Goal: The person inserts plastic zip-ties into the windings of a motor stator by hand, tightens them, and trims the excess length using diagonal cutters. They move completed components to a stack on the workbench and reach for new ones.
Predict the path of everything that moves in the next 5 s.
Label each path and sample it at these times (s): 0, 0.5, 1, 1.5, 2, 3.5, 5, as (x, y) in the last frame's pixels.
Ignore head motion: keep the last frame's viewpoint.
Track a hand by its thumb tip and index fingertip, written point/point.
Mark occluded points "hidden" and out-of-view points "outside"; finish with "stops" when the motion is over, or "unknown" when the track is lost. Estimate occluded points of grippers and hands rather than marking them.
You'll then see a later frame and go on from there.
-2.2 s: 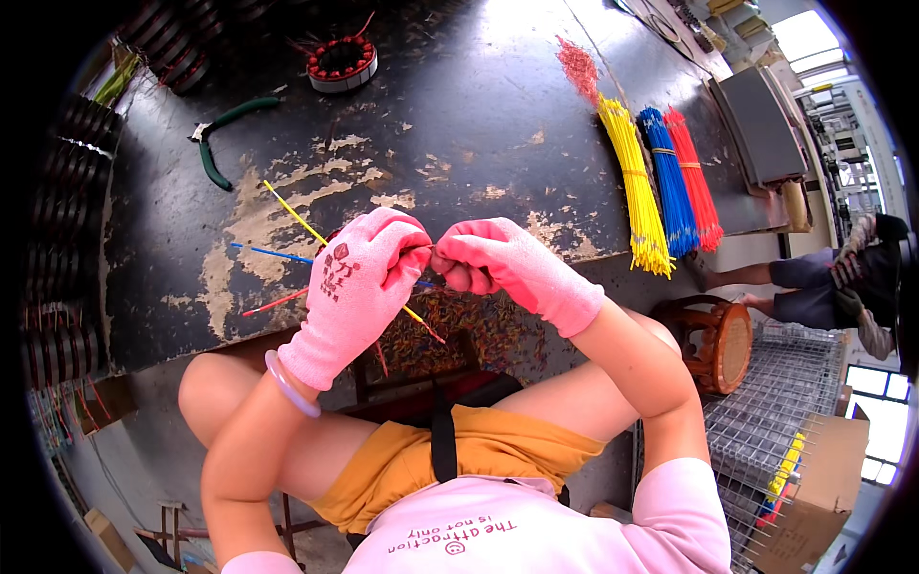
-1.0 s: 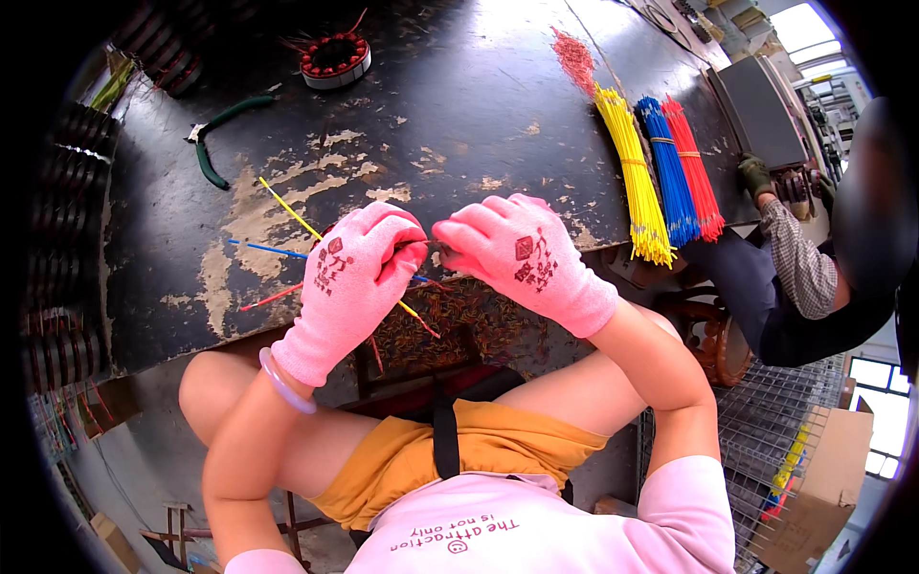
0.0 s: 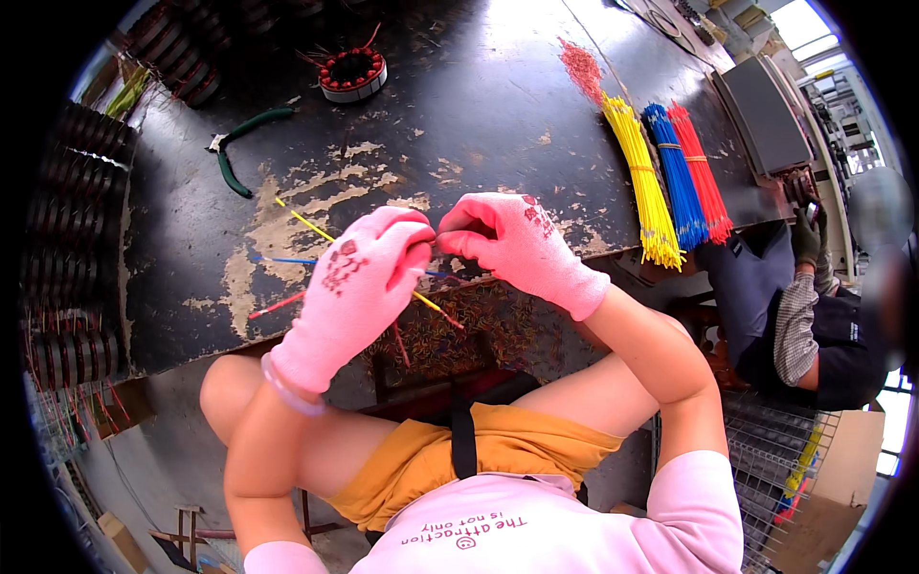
green-handled diagonal cutters: (227, 142) (227, 142) (230, 144) (368, 74) (485, 250) (479, 240) (472, 207)
motor stator with colored leads: (370, 276) (375, 281) (397, 283) (375, 250) (351, 231) stops
red lead wire: (290, 300) (408, 252) hidden hidden hidden hidden hidden
left hand: (415, 252)/(419, 232) (377, 319)/(396, 229) (409, 311)/(397, 222) (387, 290)/(377, 198) (346, 285)/(358, 192) (341, 277)/(343, 190) (383, 255)/(323, 184)
right hand: (446, 246)/(449, 234) (457, 238)/(457, 238) (231, 194)/(273, 120) (396, 77)/(364, 117) (493, 268)/(470, 294) (493, 244)/(480, 282) (481, 205)/(465, 248)

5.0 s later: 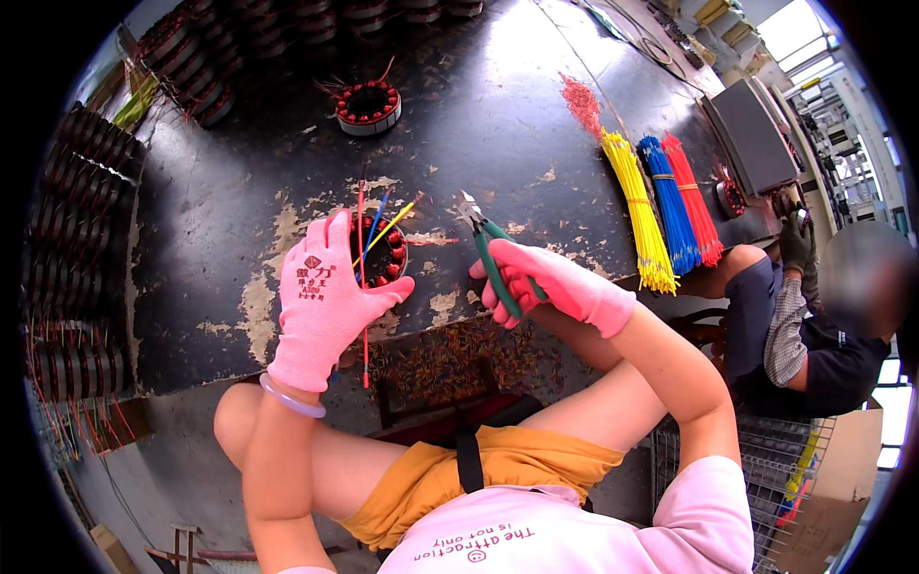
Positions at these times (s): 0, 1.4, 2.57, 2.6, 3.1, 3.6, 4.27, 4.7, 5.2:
green-handled diagonal cutters: (488, 241) (274, 151) (256, 162) stops
motor stator with colored leads: (370, 254) (278, 296) (273, 297) (270, 304) hidden hidden hidden (47, 340) (40, 333)
stack of wired stators: (82, 367) (82, 367) (82, 367) (82, 367) (82, 367) (82, 367) (82, 367) (95, 352) (84, 342)
left hand: (401, 284)/(345, 213) (305, 326)/(256, 260) (303, 338)/(241, 274) (305, 334)/(242, 270) unknown
right hand: (497, 239)/(478, 278) (273, 177)/(306, 133) (497, 175)/(497, 129) (501, 168)/(504, 123) (432, 241)/(418, 189) (438, 237)/(424, 187) unknown

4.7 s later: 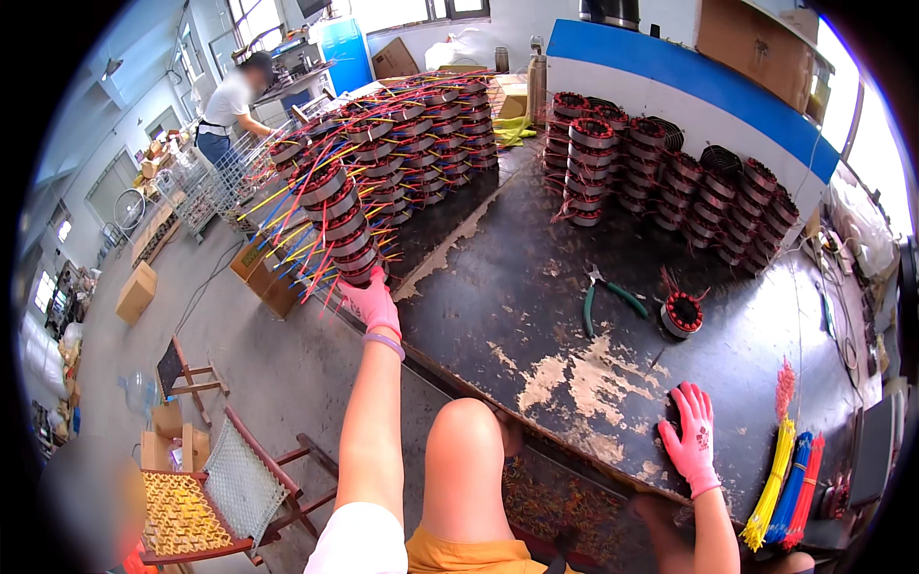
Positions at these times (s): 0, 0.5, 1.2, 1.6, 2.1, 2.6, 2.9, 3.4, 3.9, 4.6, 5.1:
motor stator with colored leads: (322, 182) (313, 168) (302, 162) hidden hidden hidden hidden hidden hidden hidden hidden
motor stator with red windings: (681, 314) (681, 314) (681, 314) (681, 314) (646, 400) (654, 428) (654, 429) (636, 426) (644, 445) stops
stack of wired stators: (347, 243) (338, 223) (328, 214) (333, 212) hidden hidden hidden hidden hidden hidden hidden
yellow lead wire: hidden hidden hidden hidden hidden hidden hidden (778, 521) (663, 419) (653, 419) (629, 413)
left hand: (379, 266)/(341, 272) (357, 256)/(335, 238) (339, 243)/(331, 227) (358, 270)/(342, 259) (636, 410)/(665, 384) (642, 448)/(662, 434) (643, 448)/(661, 438) (615, 448)/(643, 437) (649, 426)/(665, 414) (641, 426)/(651, 415) (654, 417)/(664, 403)
right hand: (664, 426)/(677, 391) (666, 430)/(678, 394) (664, 434)/(676, 398) (676, 351)/(693, 319) (615, 431)/(631, 425) (750, 520)/(754, 527) (759, 521)/(759, 529) (763, 568)/(755, 567) (677, 457)/(689, 448) (690, 456)/(673, 456) (661, 433)/(647, 431)

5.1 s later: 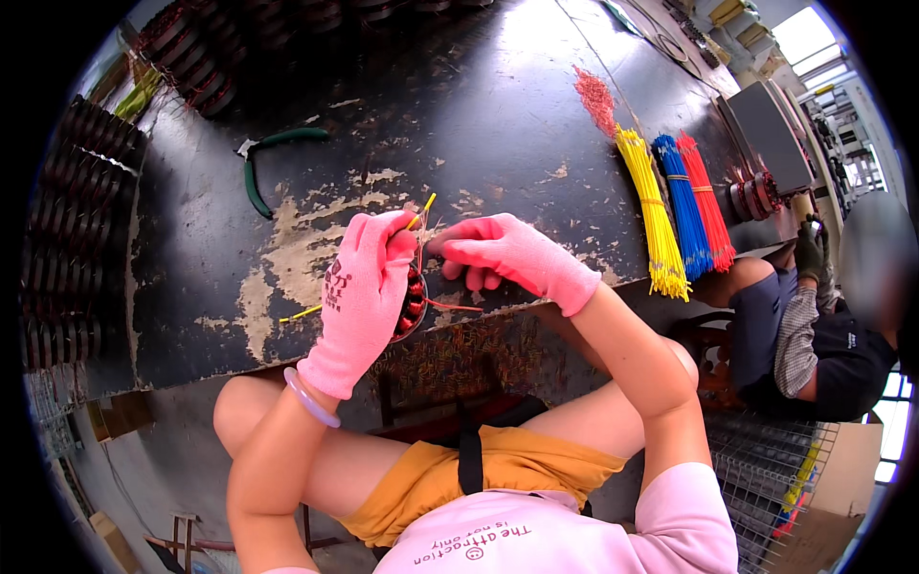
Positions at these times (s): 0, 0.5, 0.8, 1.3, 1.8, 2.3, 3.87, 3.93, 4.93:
yellow lead wire: (366, 265) (365, 279) (364, 295) (377, 290) (380, 287) (384, 284) (379, 289) stops
left hand: (404, 243)/(406, 216) (419, 249)/(420, 222) (420, 281)/(429, 262) (441, 279)/(440, 265) (441, 282)/(445, 272) (443, 282)/(446, 270) (438, 289)/(445, 282) stops
right hand: (443, 247)/(432, 251) (457, 267)/(452, 268) (469, 277)/(471, 262) (465, 258)/(464, 256) (463, 284)/(463, 270) (462, 268)/(463, 276) (478, 292)/(475, 290) (478, 290)/(480, 282) (474, 296)/(483, 273)

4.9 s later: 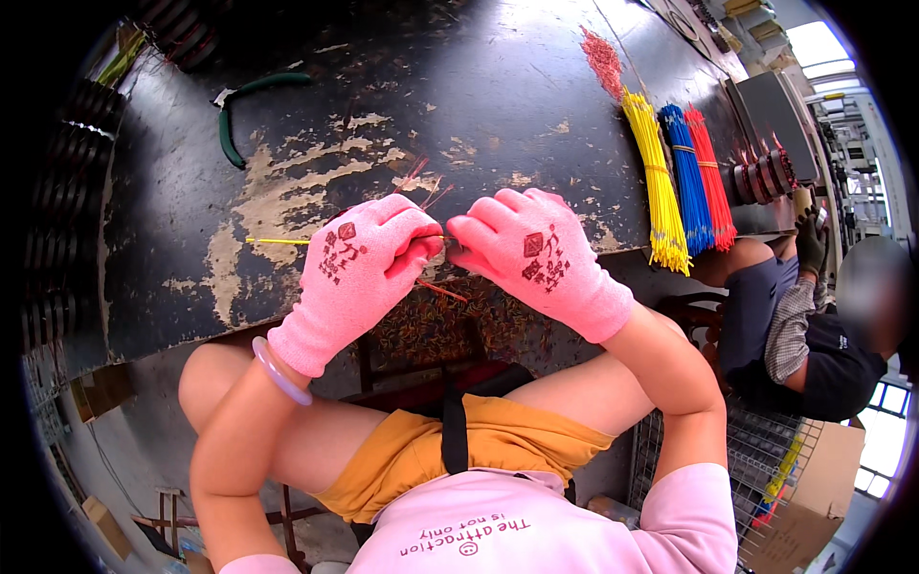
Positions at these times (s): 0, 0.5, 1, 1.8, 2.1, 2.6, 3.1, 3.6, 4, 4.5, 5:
yellow lead wire: (352, 243) (353, 243) (407, 244) (356, 258) stops
blue lead wire: hidden hidden hidden hidden (586, 215) (334, 235) (340, 246) (344, 253) (353, 250) (355, 247) (357, 243)
left hand: (423, 244)/(429, 235) (419, 248)/(422, 235) (386, 216)/(388, 191) (373, 216)/(382, 186) (482, 286)/(490, 225) (380, 214)/(396, 169) (401, 231)/(409, 210) (418, 242)/(421, 224) (429, 246)/(426, 233) stops
right hand: (460, 254)/(472, 229) (453, 240)/(463, 216) (479, 231)/(482, 224) (724, 254)/(713, 260) (638, 341)/(654, 356) (406, 213)/(412, 229) (447, 234)/(446, 223) (450, 221)/(443, 210) (463, 245)/(469, 205) (464, 248)/(458, 231) (457, 237)/(469, 218)

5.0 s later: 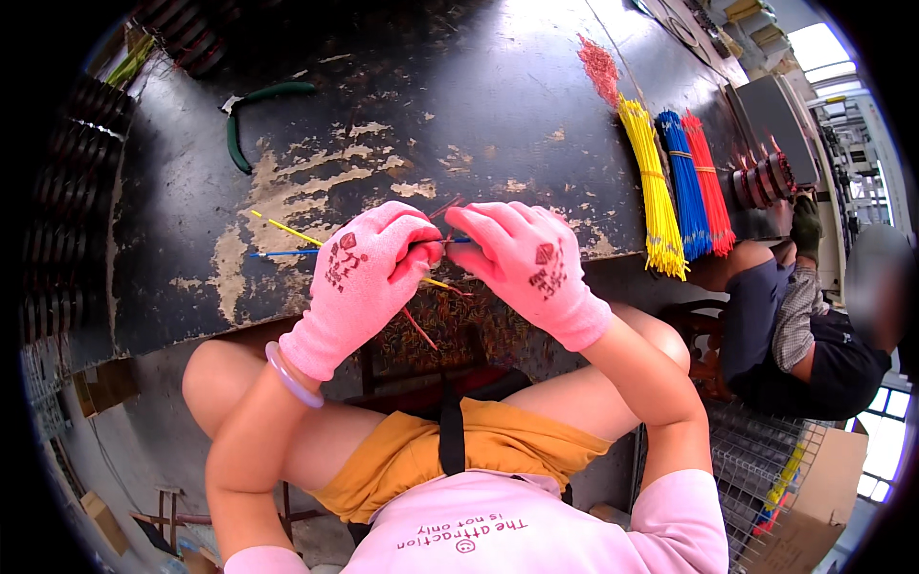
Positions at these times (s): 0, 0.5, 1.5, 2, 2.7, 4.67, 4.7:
left hand: (421, 251)/(425, 237) (422, 254)/(428, 241) (421, 256)/(427, 242) (421, 254)/(426, 243) (388, 233)/(410, 202) (390, 214)/(395, 179) (389, 215)/(394, 181)
right hand: (452, 243)/(463, 224) (453, 242)/(453, 250) (460, 254)/(460, 241) (460, 260)/(472, 251) (437, 248)/(440, 238) (413, 223)/(408, 219) (417, 222)/(413, 218)

